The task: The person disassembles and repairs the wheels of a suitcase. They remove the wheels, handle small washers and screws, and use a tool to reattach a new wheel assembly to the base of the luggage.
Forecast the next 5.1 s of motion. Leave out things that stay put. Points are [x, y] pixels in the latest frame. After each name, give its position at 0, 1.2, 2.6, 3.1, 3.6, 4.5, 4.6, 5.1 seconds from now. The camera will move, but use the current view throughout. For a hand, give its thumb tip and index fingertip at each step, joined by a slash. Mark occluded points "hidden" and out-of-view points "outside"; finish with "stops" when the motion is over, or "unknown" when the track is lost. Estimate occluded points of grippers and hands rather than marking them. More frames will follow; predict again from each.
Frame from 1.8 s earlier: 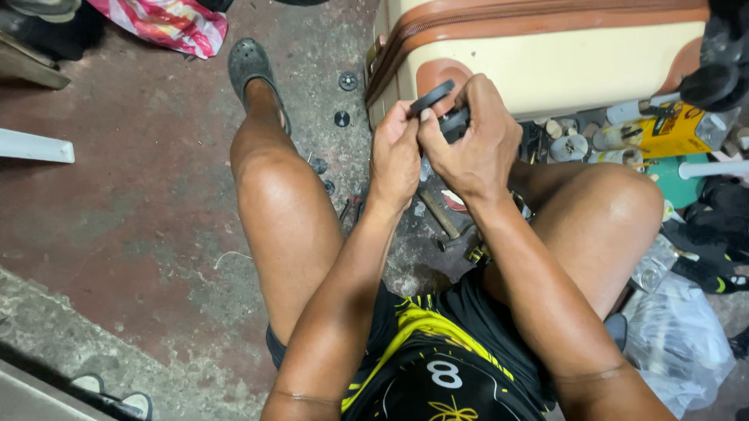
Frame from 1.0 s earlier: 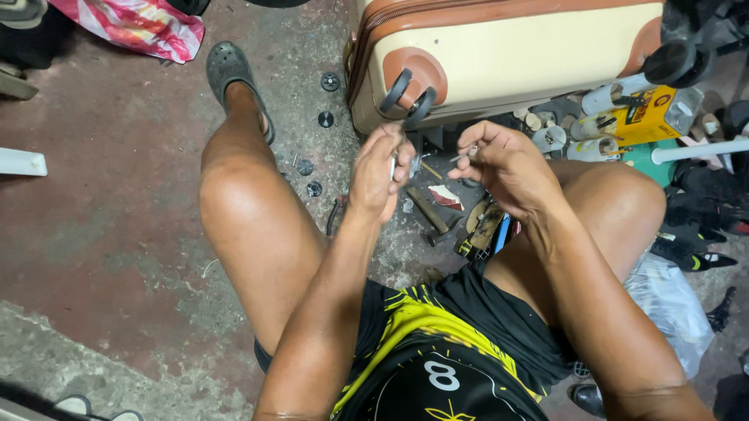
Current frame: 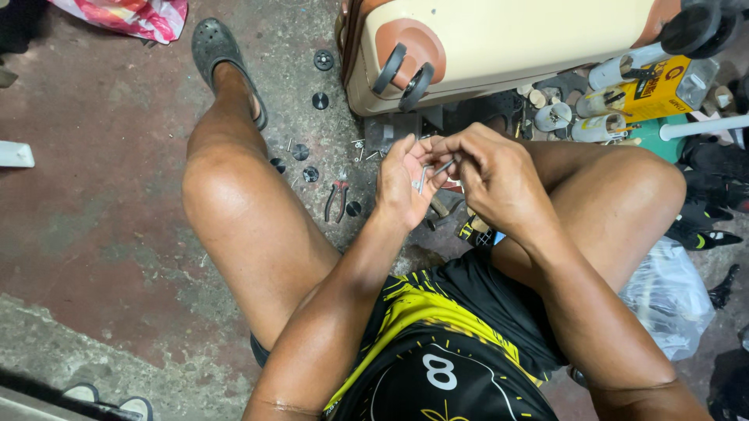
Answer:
black suitcase wheel with axle: [389, 69] [389, 69] [389, 69] [389, 69] [377, 96] [381, 101] [371, 95] [411, 97]
black suitcase wheel: [415, 87] [415, 87] [415, 87] [415, 87] [417, 110] [418, 120] [412, 113] [428, 117]
metal hex key: [444, 168] [438, 176] [472, 159] [488, 65] hidden hidden hidden hidden
left hand: [407, 134]/[439, 142] [403, 136]/[451, 127] [452, 160]/[457, 170] [407, 129]/[419, 119] [415, 125]/[416, 109] [421, 110]/[413, 120] [411, 101]/[409, 118] [395, 130]/[406, 68]
right hand: [465, 157]/[441, 145] [428, 200]/[449, 198] [470, 166]/[468, 156] [515, 69]/[492, 66] [447, 100]/[446, 82] [442, 103]/[426, 95] [424, 131]/[422, 90] [405, 138]/[429, 82]

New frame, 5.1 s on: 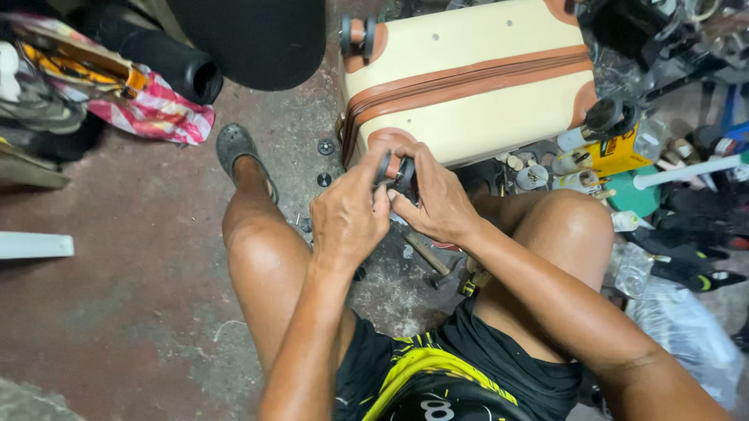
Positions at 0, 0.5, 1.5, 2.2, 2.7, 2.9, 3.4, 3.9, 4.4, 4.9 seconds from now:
black suitcase wheel with axle: [383, 167] [398, 153] [392, 156] [397, 169] [400, 142] [396, 152] [398, 149] [405, 148] stops
black suitcase wheel: [406, 175] [409, 174] [411, 179] [414, 190] [410, 181] [412, 189] [419, 195] [413, 188] [408, 185] [408, 178]
left hand: [381, 188]/[382, 144] [396, 184]/[397, 163] [396, 194]/[401, 167] [387, 186]/[394, 175] [388, 183]/[404, 166] [383, 181]/[397, 177] [382, 177]/[402, 176] [397, 191]/[406, 174] [384, 188]/[405, 167] [388, 181]/[399, 161]
right hand: [391, 193]/[403, 150] [397, 185]/[405, 148] [391, 195]/[401, 168] [407, 201]/[409, 177] [387, 201]/[406, 157] [395, 206]/[408, 169] [401, 209]/[412, 174] [391, 212]/[416, 173] [429, 184]/[415, 184] [402, 205]/[422, 150]

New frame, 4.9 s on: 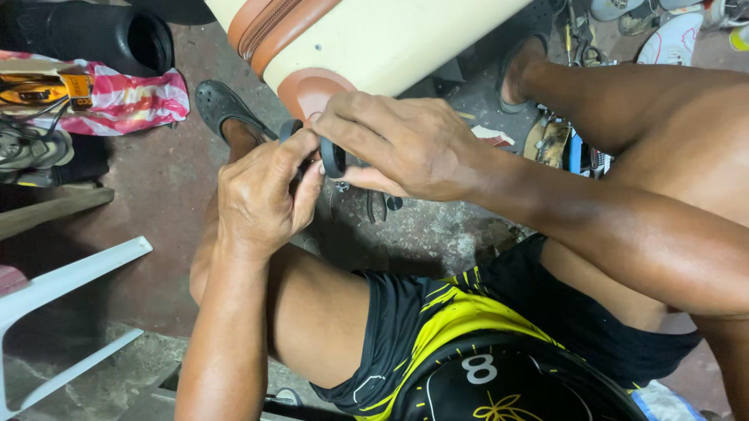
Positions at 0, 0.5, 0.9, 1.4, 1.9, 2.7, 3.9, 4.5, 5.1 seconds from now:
black suitcase wheel with axle: [290, 133] [310, 178] [330, 186] [336, 172] [345, 172] [344, 170] [360, 171] [231, 166] [244, 177]
black suitcase wheel: [332, 156] [345, 159] [355, 171] [369, 177] [380, 175] [371, 174] [403, 186] [465, 127] [405, 143]
left hand: [320, 157]/[311, 133] [330, 166]/[315, 144] [343, 188]/[317, 148] [354, 203]/[323, 155] [365, 200]/[325, 155] [352, 172]/[325, 160] [363, 187]/[341, 161] [253, 161]/[237, 148] [283, 168]/[223, 155]
right hand: [348, 186]/[321, 115] [343, 199]/[334, 129] [343, 193]/[335, 146] [356, 201]/[342, 143] [354, 193]/[357, 143] [359, 198]/[344, 146] [390, 199]/[389, 168] [459, 140]/[447, 123] [389, 157]/[384, 131]

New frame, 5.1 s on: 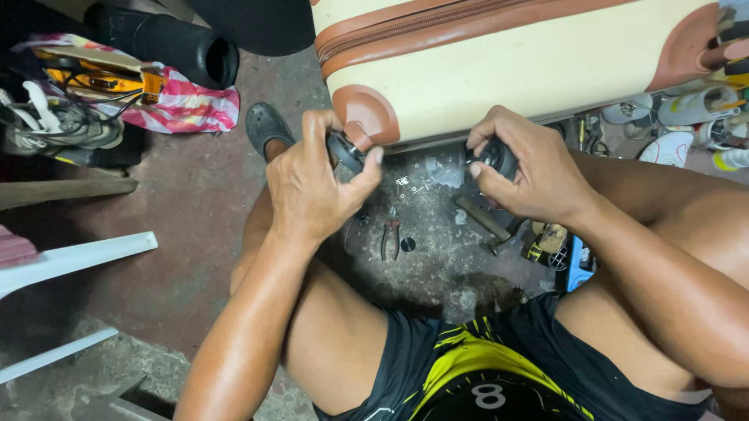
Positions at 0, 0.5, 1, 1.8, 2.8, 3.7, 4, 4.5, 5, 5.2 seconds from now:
black suitcase wheel with axle: [344, 154] [345, 154] [335, 148] [355, 159] [344, 180] [344, 180] [344, 180] [344, 180] [340, 169] [338, 169]
black suitcase wheel: [495, 159] [490, 165] [490, 162] [467, 167] [475, 171] [395, 262] [399, 253] [438, 151] [425, 156] [422, 157]
silver hex key: hidden hidden hidden hidden [304, 225] [367, 263] hidden hidden hidden hidden
left hand: [382, 155]/[337, 129] [364, 144]/[341, 112] [357, 155]/[322, 125] [370, 166]/[351, 98] [250, 223]/[279, 174] [301, 240]/[355, 194] [335, 237]/[386, 201] [359, 203]/[326, 173] [371, 178]/[333, 151] [377, 177]/[335, 156]
right hand: [477, 169]/[478, 145] [470, 178]/[462, 136] [466, 175]/[467, 135] [447, 187]/[426, 129] [468, 145]/[443, 148] [375, 268]/[376, 248] [388, 258]/[395, 248] [396, 159]/[394, 160] [385, 156]/[382, 151] [384, 160]/[379, 153]

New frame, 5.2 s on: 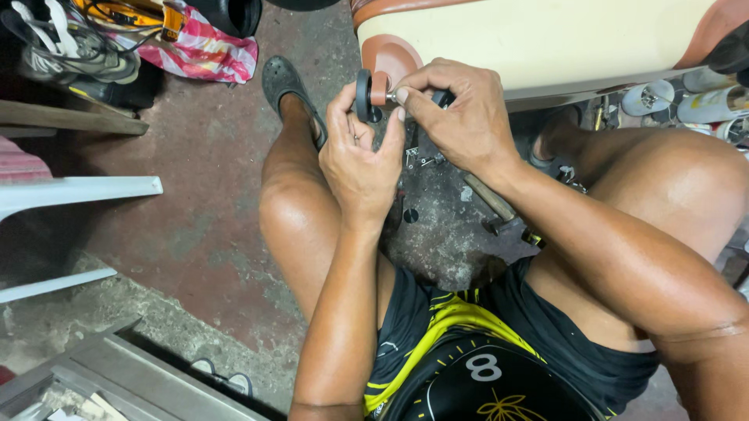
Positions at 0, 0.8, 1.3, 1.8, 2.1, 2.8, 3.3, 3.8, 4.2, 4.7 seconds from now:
black suitcase wheel with axle: [364, 95] [365, 99] [367, 100] [366, 98] [363, 96] [371, 96] [415, 111] stops
black suitcase wheel: [444, 98] [438, 91] [437, 94] [435, 93] [432, 95] [478, 123] hidden hidden hidden hidden
left hand: [397, 117]/[361, 88] [397, 109]/[362, 91] [399, 111]/[362, 92] [396, 108]/[359, 88] [392, 110]/[353, 79] [392, 118]/[358, 88] [366, 159]/[377, 144] [401, 201]/[401, 202] [381, 175]/[374, 174] [320, 119]/[312, 117]
right hand: [407, 96]/[403, 90] [408, 96]/[405, 88] [409, 100]/[404, 92] [404, 90]/[405, 93] [399, 95]/[405, 98] [445, 134]/[448, 144] [446, 180]/[443, 182] [421, 167]/[423, 158] [421, 178]/[424, 170] [421, 184]/[424, 177]

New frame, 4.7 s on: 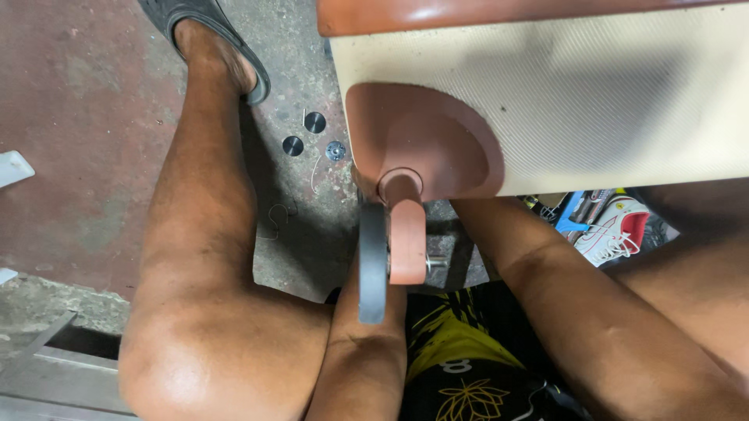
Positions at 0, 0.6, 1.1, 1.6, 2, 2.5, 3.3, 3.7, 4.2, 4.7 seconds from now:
black suitcase wheel with axle: [372, 262] [372, 262] [372, 262] [372, 262] [372, 262] [372, 262] [372, 262] [372, 262] [372, 262] [297, 130]
black suitcase wheel: hidden hidden hidden [457, 147] [565, 256] [621, 403] outside outside outside [524, 319]
small metal washer: hidden hidden hidden hidden [499, 255] [523, 366] [470, 408] outside [450, 390] [380, 311]
left hand: [213, 16]/[199, 8] [235, 38]/[223, 28] [377, 131]/[380, 125] [411, 129]/[416, 128] [474, 249]/[488, 240] [500, 348]/[511, 327] [442, 386]/[456, 358] outside/[473, 395] [424, 345]/[430, 313] [339, 371]/outside
right hand: [380, 125]/[385, 112] [381, 124]/[386, 113] [386, 119]/[390, 109] [425, 165]/[423, 155] [511, 282]/[515, 270] [547, 406]/[545, 387] outside outside outside [410, 327]/[409, 297]

